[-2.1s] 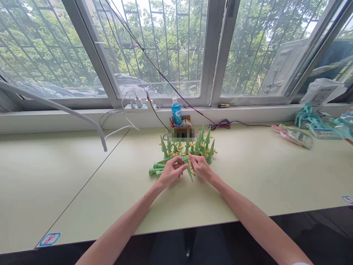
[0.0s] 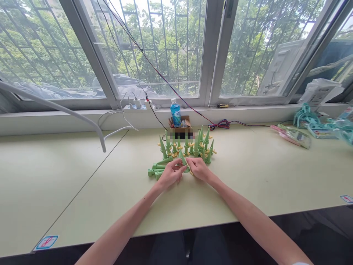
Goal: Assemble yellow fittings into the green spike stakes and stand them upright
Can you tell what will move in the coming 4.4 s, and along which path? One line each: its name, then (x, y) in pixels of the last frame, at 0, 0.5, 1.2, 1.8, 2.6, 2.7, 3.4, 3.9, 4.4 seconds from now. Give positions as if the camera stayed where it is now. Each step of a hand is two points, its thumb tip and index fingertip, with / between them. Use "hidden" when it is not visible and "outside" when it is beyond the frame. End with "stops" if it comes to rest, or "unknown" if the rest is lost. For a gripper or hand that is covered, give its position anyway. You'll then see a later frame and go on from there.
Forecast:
left hand: (189, 167)/(185, 168) (187, 165)/(187, 165) (185, 160)/(184, 171) (188, 166)/(184, 163) (185, 160)/(182, 160) (182, 156)/(182, 164) (187, 165)/(185, 164) (186, 165)/(186, 161) (185, 159)/(185, 171)

